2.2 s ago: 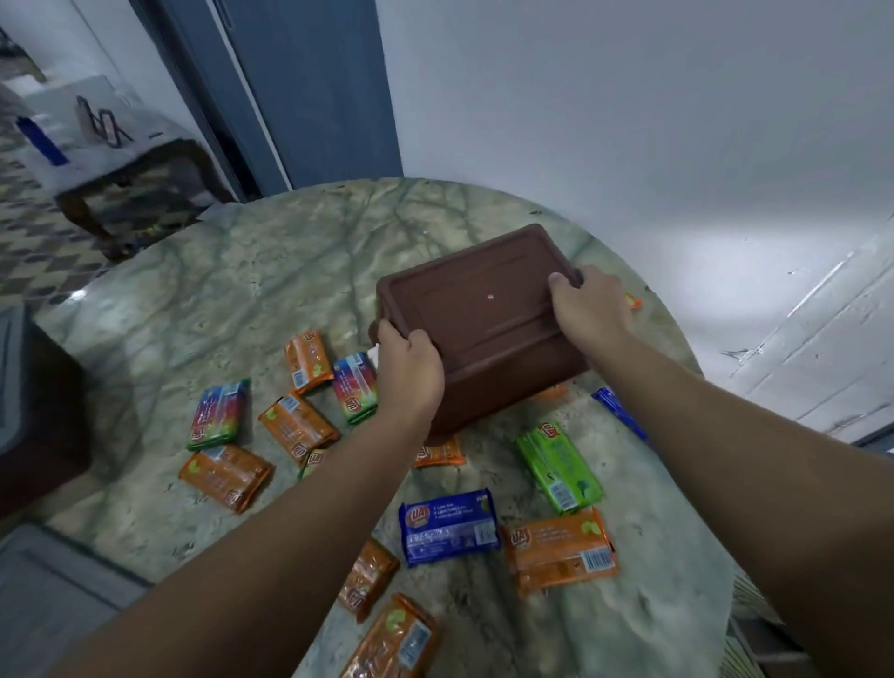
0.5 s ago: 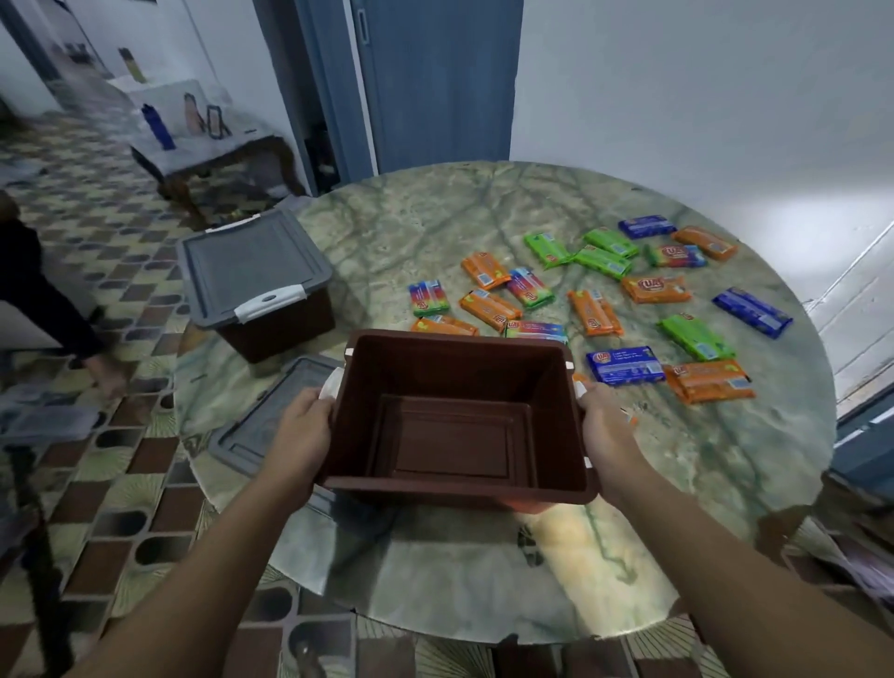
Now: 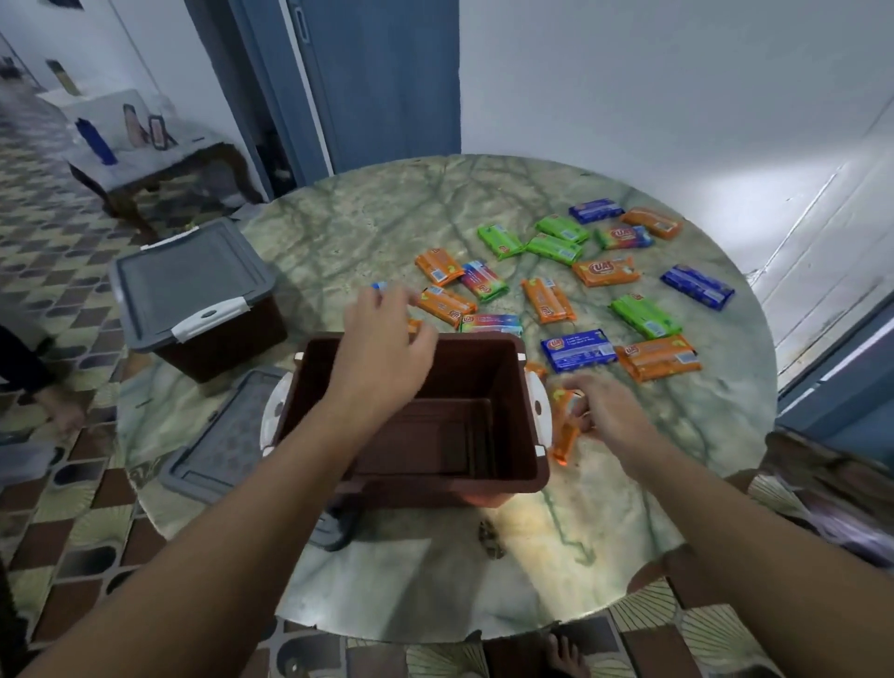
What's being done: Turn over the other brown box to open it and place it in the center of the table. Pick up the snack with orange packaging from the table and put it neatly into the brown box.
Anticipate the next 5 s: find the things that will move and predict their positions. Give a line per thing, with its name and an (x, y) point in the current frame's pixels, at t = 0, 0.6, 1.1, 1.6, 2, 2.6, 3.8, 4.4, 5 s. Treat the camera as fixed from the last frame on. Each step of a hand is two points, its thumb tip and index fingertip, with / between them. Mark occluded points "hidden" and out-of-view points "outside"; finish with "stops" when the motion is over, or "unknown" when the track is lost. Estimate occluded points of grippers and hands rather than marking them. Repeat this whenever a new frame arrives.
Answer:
brown plastic box without lid: (416, 422) (416, 422) (416, 422) (416, 422) (416, 422) (413, 410) (553, 417) stops
orange snack packet: (566, 426) (566, 426) (586, 421) (625, 326) (474, 303) (412, 426) (511, 434) (510, 410) (508, 438)
orange snack packet: (658, 358) (658, 358) (644, 371) (638, 385) (547, 301) (444, 422) (546, 424) stops
left hand: (423, 320)/(417, 302) (592, 406)/(568, 392) (597, 414)/(570, 366) (651, 345)/(597, 316) (499, 324)/(449, 288) (408, 448)/(415, 396) (509, 453)/(509, 401) (513, 417)/(504, 417) (502, 441)/(508, 424)
right hand: (573, 380)/(558, 392) (649, 387)/(648, 356) (665, 411)/(662, 361) (626, 407)/(651, 378) (524, 328)/(553, 289) (447, 454)/(443, 397) (548, 459)/(540, 406) stops

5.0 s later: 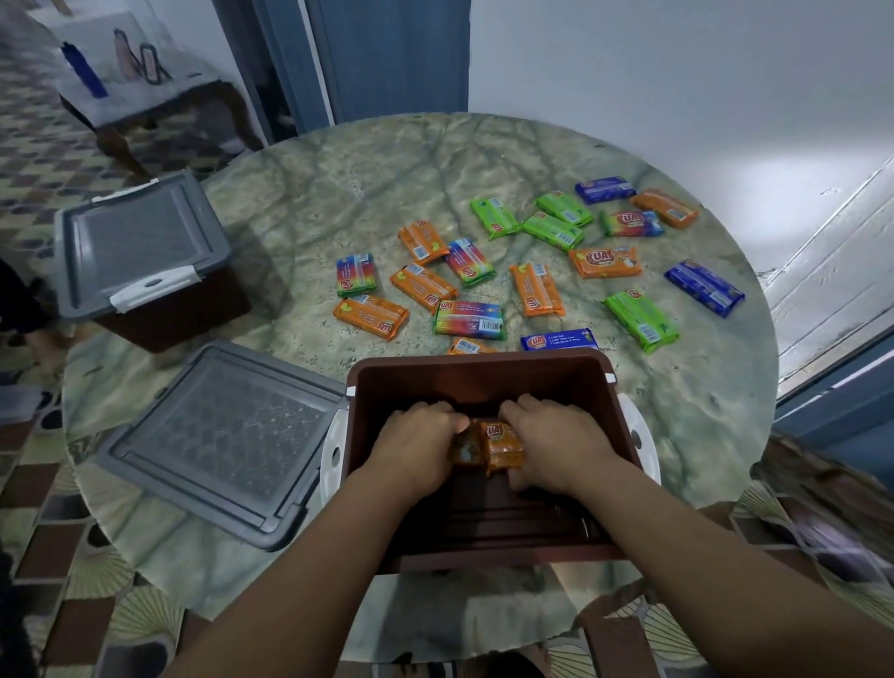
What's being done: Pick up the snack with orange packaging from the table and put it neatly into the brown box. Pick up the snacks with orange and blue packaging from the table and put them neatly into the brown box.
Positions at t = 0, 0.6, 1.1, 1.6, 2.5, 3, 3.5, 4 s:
orange snack packet: (503, 445) (495, 436) (506, 451) (502, 441) (535, 428) stops
left hand: (458, 450)/(467, 430) (447, 439)/(456, 436) (453, 437)/(456, 433) (454, 443)/(457, 425) (461, 388)/(454, 365) (484, 379)/(475, 358) (529, 338)/(496, 361) (485, 355)/(501, 347)
right hand: (508, 478)/(504, 417) (497, 449)/(492, 418) (508, 425)/(486, 410) (511, 469)/(503, 416) (501, 382)/(509, 351) (522, 378)/(539, 365) (525, 357)/(545, 366) (552, 357)/(540, 334)

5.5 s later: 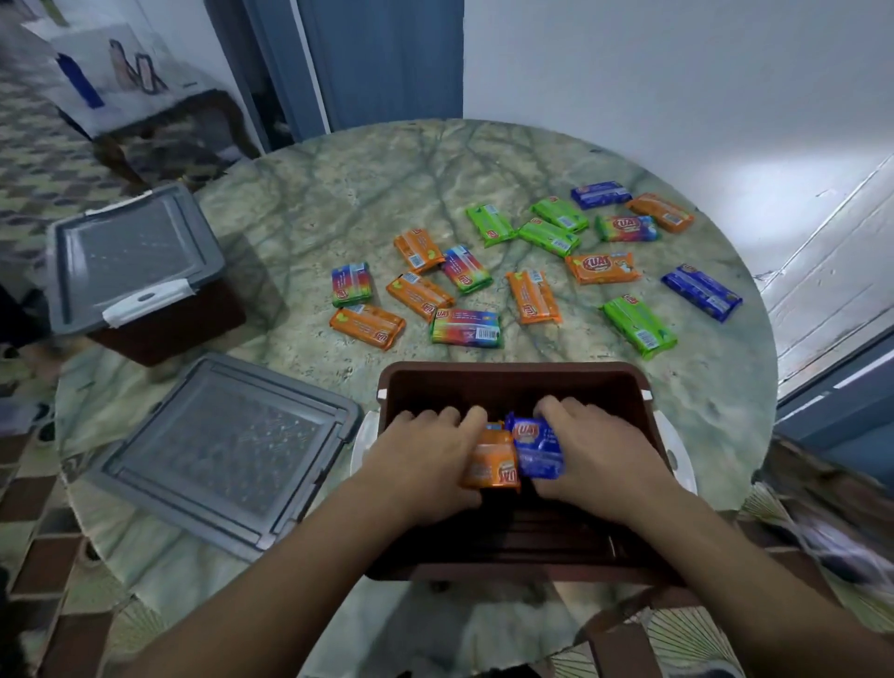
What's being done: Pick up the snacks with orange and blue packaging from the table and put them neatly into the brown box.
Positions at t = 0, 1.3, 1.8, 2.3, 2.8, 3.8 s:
orange snack packet: (489, 459) (484, 494) (488, 488) (481, 456) (490, 494) (486, 493)
blue snack packet: (536, 447) (534, 475) (538, 480) (535, 476) (534, 473) (540, 489)
left hand: (480, 491)/(478, 418) (481, 481)/(476, 462) (483, 471)/(472, 462) (485, 475)/(491, 429) (451, 499)/(461, 430) (473, 506)/(488, 450)
right hand: (532, 483)/(537, 418) (527, 507)/(528, 426) (535, 520)/(530, 426) (533, 516)/(529, 427) (531, 517)/(529, 428) (543, 523)/(529, 458)

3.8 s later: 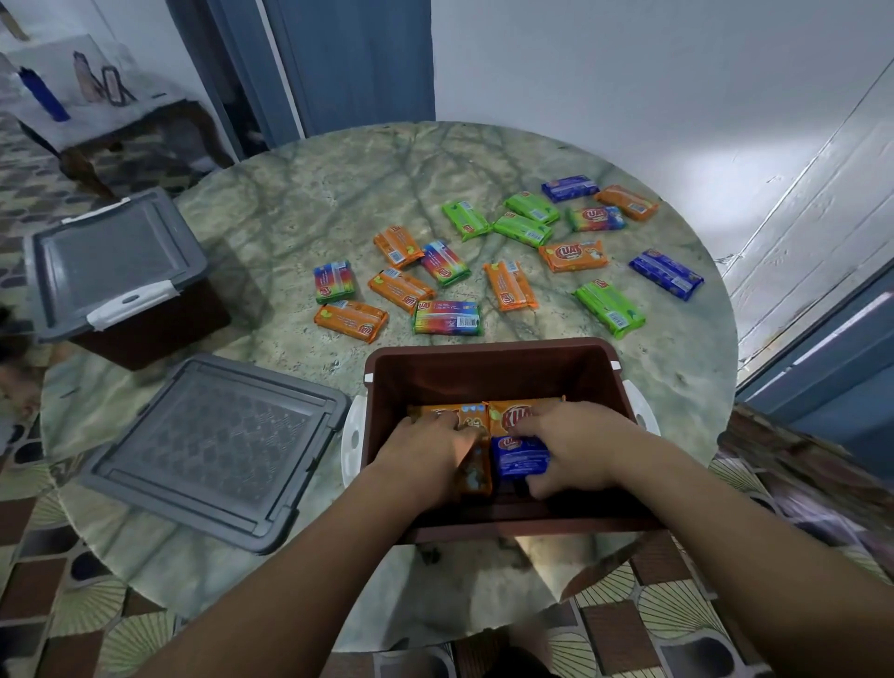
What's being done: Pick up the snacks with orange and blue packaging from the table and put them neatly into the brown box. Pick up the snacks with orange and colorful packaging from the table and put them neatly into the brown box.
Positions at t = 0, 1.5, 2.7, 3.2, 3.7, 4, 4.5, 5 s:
brown plastic box without lid: (499, 442) (499, 442) (499, 442) (491, 421) (476, 395) (481, 390) stops
orange snack packet: (472, 468) (474, 470) (431, 438) stops
blue snack packet: (521, 456) (519, 461) (509, 417) stops
orange snack packet: (351, 320) (351, 320) (351, 320) (351, 320) (351, 320) (351, 320) (372, 320) (388, 275)
rainbow-colored snack packet: (447, 317) (447, 317) (447, 317) (447, 317) (447, 317) (447, 317) (439, 318) (436, 293)
left hand: (461, 481)/(473, 428) (459, 473)/(469, 433) (470, 380)/(453, 336) (431, 352)/(419, 336) (418, 345)/(405, 323) (410, 271)/(407, 308) (356, 334)/(368, 305) (389, 305)/(371, 273)
right hand: (526, 489)/(512, 432) (524, 495)/(533, 446) (524, 382)/(524, 328) (507, 346)/(502, 320) (485, 331)/(484, 305) (460, 268)/(466, 292) (451, 330)/(440, 302) (436, 317)/(446, 276)

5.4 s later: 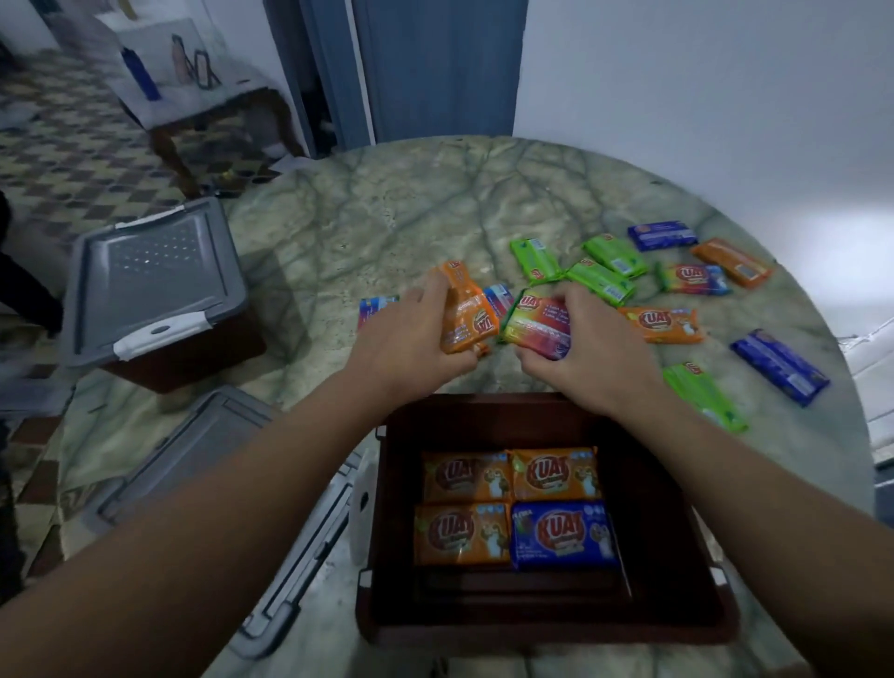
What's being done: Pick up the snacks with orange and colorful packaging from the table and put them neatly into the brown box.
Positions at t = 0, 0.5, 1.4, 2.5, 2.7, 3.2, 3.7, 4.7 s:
orange snack packet: (465, 310) (493, 465) (489, 479) (487, 469) (485, 471) stops
rainbow-colored snack packet: (538, 323) (554, 467) (554, 478) (555, 480) (552, 479) (550, 477) (548, 467) (542, 477)
left hand: (482, 353)/(449, 298) (490, 497)/(491, 427) (495, 463)/(486, 447) (487, 471)/(501, 422) (480, 473)/(476, 445) (457, 485)/(476, 448) (466, 476)/(484, 446) (476, 502)/(478, 472)
right hand: (515, 357)/(550, 308) (551, 507)/(551, 435) (546, 515)/(554, 445) (549, 518)/(555, 450) (551, 519)/(555, 449) (549, 514)/(552, 448) (551, 449)/(554, 450) (565, 506)/(527, 455)

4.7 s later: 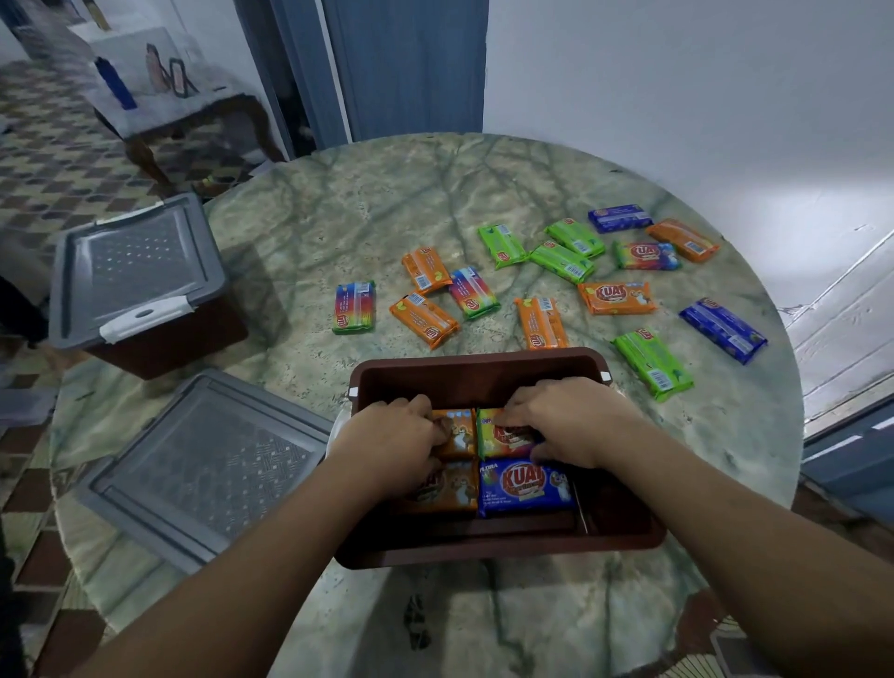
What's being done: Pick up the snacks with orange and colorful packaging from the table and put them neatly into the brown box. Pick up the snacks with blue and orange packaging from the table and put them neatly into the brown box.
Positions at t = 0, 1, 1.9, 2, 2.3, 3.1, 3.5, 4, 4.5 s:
brown plastic box without lid: (494, 460) (481, 422) (476, 413) stops
orange snack packet: (450, 433) (428, 398) stops
rainbow-colored snack packet: (506, 433) (492, 387) stops
blue and rainbow snack packet: (353, 306) (353, 306) (353, 306) (355, 303) (358, 296) (365, 280) (408, 313) (440, 431) (448, 426)
orange snack packet: (423, 319) (423, 319) (423, 319) (423, 319) (414, 313) (417, 270) (471, 315) (502, 425) (503, 426)
left hand: (443, 455)/(446, 431) (417, 355)/(411, 332) (408, 268)/(400, 311) (388, 287)/(370, 301) (374, 313)/(337, 296) (385, 307)/(341, 279) (414, 354)/(386, 302) (433, 452)/(433, 399) (444, 405)/(444, 394)
right hand: (524, 455)/(491, 413) (505, 343)/(504, 325) (429, 291)/(450, 317) (408, 303)/(433, 314) (405, 335)/(419, 295) (404, 308)/(423, 251) (454, 354)/(472, 285) (517, 452)/(492, 388) (514, 447)/(488, 382)

